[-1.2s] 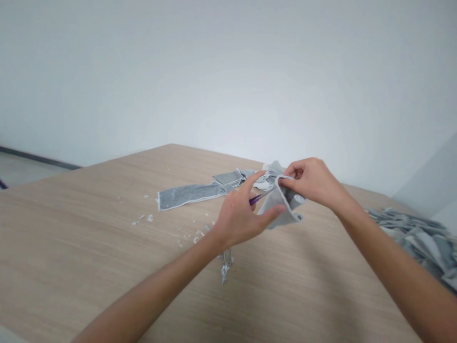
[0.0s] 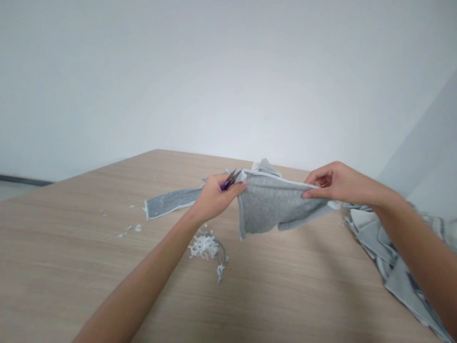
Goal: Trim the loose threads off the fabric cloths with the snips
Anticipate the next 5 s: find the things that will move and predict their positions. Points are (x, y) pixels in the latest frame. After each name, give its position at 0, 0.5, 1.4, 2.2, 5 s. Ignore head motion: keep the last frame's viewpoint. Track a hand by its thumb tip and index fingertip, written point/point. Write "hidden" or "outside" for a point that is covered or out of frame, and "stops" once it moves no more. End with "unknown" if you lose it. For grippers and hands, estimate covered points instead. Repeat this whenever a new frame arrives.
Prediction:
purple-handled thread snips: (230, 180) (257, 172) (306, 240) (271, 245) (178, 255)
small grey cloth with white edging: (278, 202) (296, 220) (286, 281) (289, 273) hidden
left hand: (247, 184)/(230, 195) (272, 176)/(256, 190) (306, 245)/(300, 239) (276, 251)/(269, 248) (178, 256)/(197, 241)
right hand: (302, 198)/(305, 197) (344, 228)/(345, 233) (315, 259)/(318, 240) (309, 243)/(306, 242) (294, 206)/(290, 191)

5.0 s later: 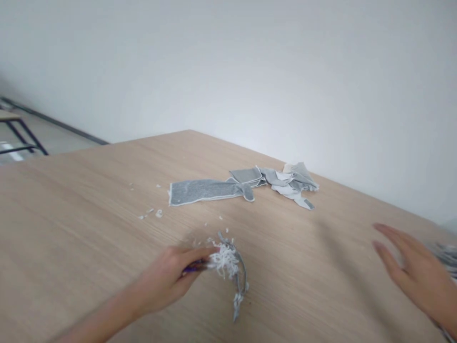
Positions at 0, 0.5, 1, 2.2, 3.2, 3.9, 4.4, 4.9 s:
purple-handled thread snips: (194, 268) (184, 249) (183, 250) (210, 162) (321, 92) (389, 82) (344, 85) (356, 88)
large grey cloth with white reverse: (207, 191) (207, 191) (214, 189) (267, 201) outside outside outside outside
left hand: (194, 269)/(218, 255) (175, 254)/(196, 235) (174, 255)/(195, 234) (220, 168)/(218, 163) (333, 103)/(313, 112) (403, 90)/(364, 102) (371, 92)/(340, 81) (376, 90)/(350, 83)
right hand: (353, 245)/(349, 221) (241, 197)/(241, 191) (255, 175)/(253, 174) (317, 170)/(308, 174) outside unknown

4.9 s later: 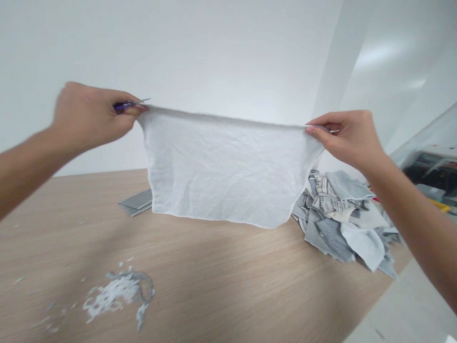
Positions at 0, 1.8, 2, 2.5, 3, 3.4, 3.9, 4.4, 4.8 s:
purple-handled thread snips: (129, 105) (183, 202) (182, 214) (177, 308) (175, 270) (186, 262) (189, 255) (213, 227) (276, 232)
large grey cloth with white reverse: (227, 167) (245, 259) (241, 246) (244, 260) (244, 260) (246, 258) (247, 258) (260, 253) (268, 259)
left hand: (135, 106)/(132, 100) (189, 203)/(191, 206) (185, 214)/(190, 215) (167, 304)/(188, 290) (170, 273)/(193, 255) (176, 258)/(197, 253) (184, 253)/(192, 251) (209, 227)/(211, 229) (276, 236)/(273, 230)
right hand: (307, 129)/(306, 129) (288, 193)/(288, 188) (286, 213)/(286, 210) (301, 280)/(297, 278) (240, 304)/(231, 280) (208, 281)/(204, 279) (192, 294)/(201, 269) (227, 259)/(222, 269) (270, 259)/(263, 277)

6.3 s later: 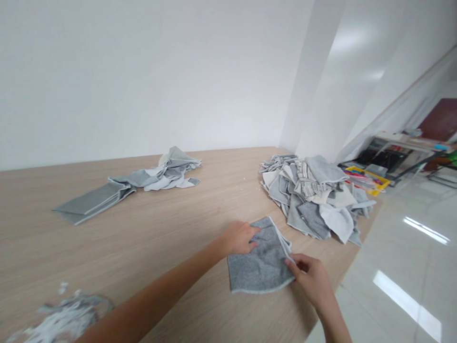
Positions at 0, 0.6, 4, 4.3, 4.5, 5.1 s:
purple-handled thread snips: (255, 237) (248, 228) hidden outside outside outside
large grey cloth with white reverse: (261, 260) (256, 255) (245, 181) stops
left hand: (256, 245)/(256, 235) (251, 234)/(248, 227) unknown
right hand: (284, 260)/(282, 263) (277, 241)/(276, 247) (287, 170)/(285, 162) (219, 189)/(216, 178) (168, 199)/(163, 191) (118, 210)/(96, 207)

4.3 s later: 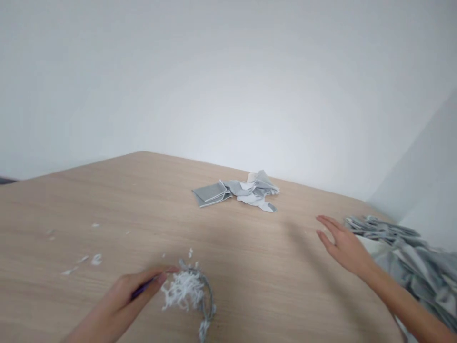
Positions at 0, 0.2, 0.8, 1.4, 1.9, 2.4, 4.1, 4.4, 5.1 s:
purple-handled thread snips: (145, 286) (132, 269) (125, 279) (130, 283) (120, 281) (217, 311) hidden hidden (267, 271)
folded grey cloth with white edging: (211, 194) (211, 194) (211, 194) (205, 201) (206, 224) (220, 274) (249, 304) (255, 304) (310, 317)
left hand: (163, 276)/(172, 269) (150, 261)/(160, 260) (138, 270)/(153, 267) (140, 277)/(158, 268) (140, 273)/(152, 262) (214, 296)/(224, 252) (189, 279)/(192, 276) (199, 272)/(200, 270) (278, 265)/(276, 252)
right hand: (320, 232)/(316, 218) (268, 218)/(264, 208) (221, 205)/(212, 197) (215, 203)/(210, 197) (225, 214)/(214, 206) (244, 260)/(230, 246) (305, 309)/(299, 296) (311, 308)/(303, 294) outside

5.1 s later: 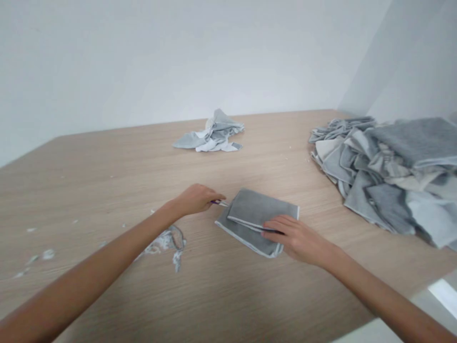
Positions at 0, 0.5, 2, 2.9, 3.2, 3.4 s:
purple-handled thread snips: (219, 203) (241, 264) (265, 254) (277, 257) stops
left hand: (228, 195)/(227, 185) (239, 267)/(251, 256) (274, 264)/(274, 249) (277, 264)/(272, 260) stops
right hand: (279, 239)/(262, 237) (275, 265)/(268, 255) (288, 261)/(284, 262) stops

